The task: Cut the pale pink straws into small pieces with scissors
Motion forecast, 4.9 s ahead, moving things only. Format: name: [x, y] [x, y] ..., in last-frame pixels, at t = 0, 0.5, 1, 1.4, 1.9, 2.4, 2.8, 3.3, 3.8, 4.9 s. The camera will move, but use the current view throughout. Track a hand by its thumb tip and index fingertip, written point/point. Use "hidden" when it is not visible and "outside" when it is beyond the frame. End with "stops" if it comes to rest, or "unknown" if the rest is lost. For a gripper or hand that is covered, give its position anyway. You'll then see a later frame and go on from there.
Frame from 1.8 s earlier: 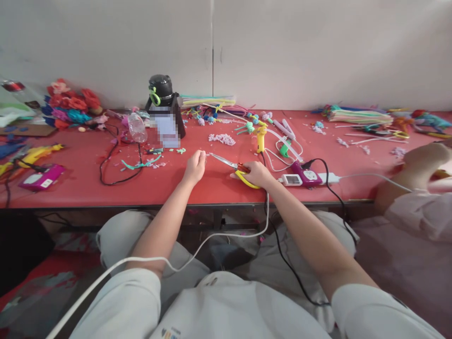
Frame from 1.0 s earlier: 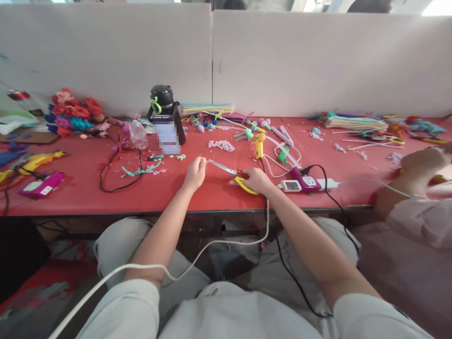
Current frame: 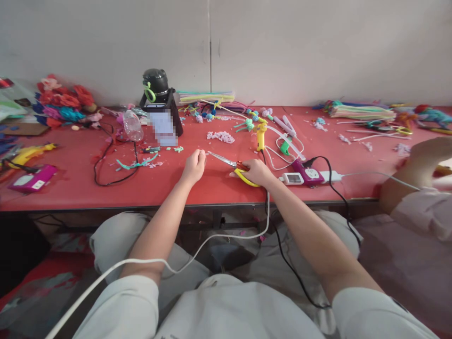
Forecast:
small pale pink straw piece: [207, 153] [206, 152] [206, 152] [206, 152] [206, 152] [205, 152] [197, 162] stops
left hand: [205, 149]/[202, 162] [204, 150]/[202, 162] [204, 149]/[202, 162] [204, 149]/[202, 161] [205, 149]/[203, 161] [203, 149]/[201, 160] [193, 155]/[190, 163] [194, 153]/[192, 154] [203, 137]/[205, 134] [198, 136]/[196, 134]

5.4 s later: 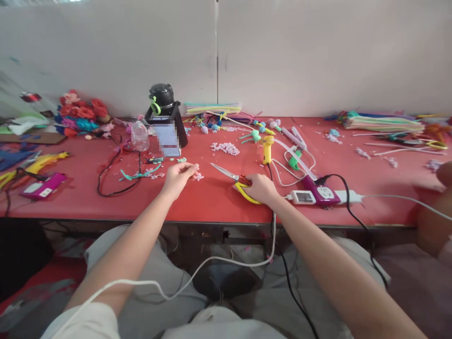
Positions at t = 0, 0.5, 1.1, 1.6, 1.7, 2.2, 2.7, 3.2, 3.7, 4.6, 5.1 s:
yellow-handled scissors: [238, 180] [241, 173] [236, 163] [239, 162] [239, 162] [235, 164] [237, 163] [238, 163] stops
small pale pink straw piece: [196, 167] [208, 167] [222, 176] stops
left hand: [199, 165]/[197, 170] [208, 164]/[208, 173] [222, 172]/[219, 182] [220, 175]/[219, 177] [220, 175]/[219, 177] [223, 174]/[221, 178] [223, 179]/[222, 178] [224, 181]/[220, 176] [225, 180]/[223, 182] [223, 178]/[222, 180] [221, 176]/[221, 179]
right hand: [235, 186]/[246, 189] [234, 180]/[249, 185] [221, 177]/[232, 177] [221, 174]/[235, 175] [221, 174]/[236, 175] [219, 178]/[231, 178] [220, 176]/[233, 177] stops

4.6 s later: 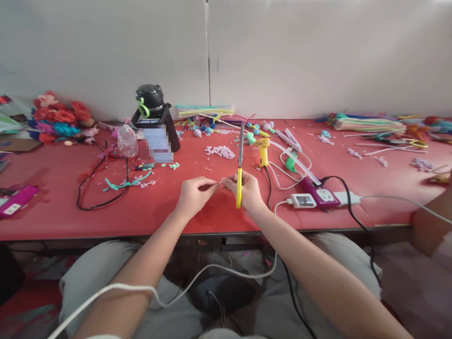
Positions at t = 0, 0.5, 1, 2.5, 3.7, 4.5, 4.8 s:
yellow-handled scissors: [240, 168] [239, 169] [241, 174] [239, 188] stops
small pale pink straw piece: [220, 183] [219, 181] [209, 172] [205, 169] stops
left hand: [220, 185]/[219, 186] [217, 183]/[218, 186] [208, 171]/[204, 183] [203, 168]/[202, 179] stops
right hand: [220, 180]/[235, 182] [220, 181]/[234, 182] [232, 183]/[250, 187] [233, 196]/[252, 198] stops

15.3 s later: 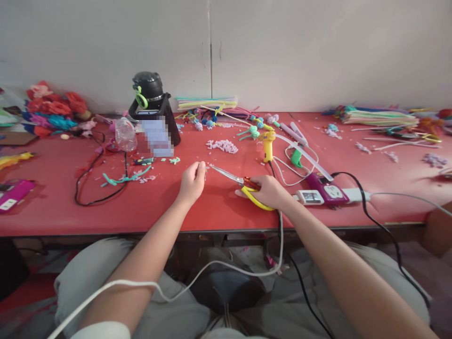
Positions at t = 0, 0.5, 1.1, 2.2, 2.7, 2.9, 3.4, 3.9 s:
small pale pink straw piece: [207, 166] [208, 165] [206, 165] [202, 167] [194, 177] [194, 177] [188, 181] [188, 183]
left hand: [204, 163]/[202, 176] [204, 162]/[203, 176] [203, 162]/[198, 177] [199, 162]/[194, 176] [193, 170]/[189, 172] [198, 177]/[198, 174] [193, 185]/[194, 186] [193, 185]/[194, 188]

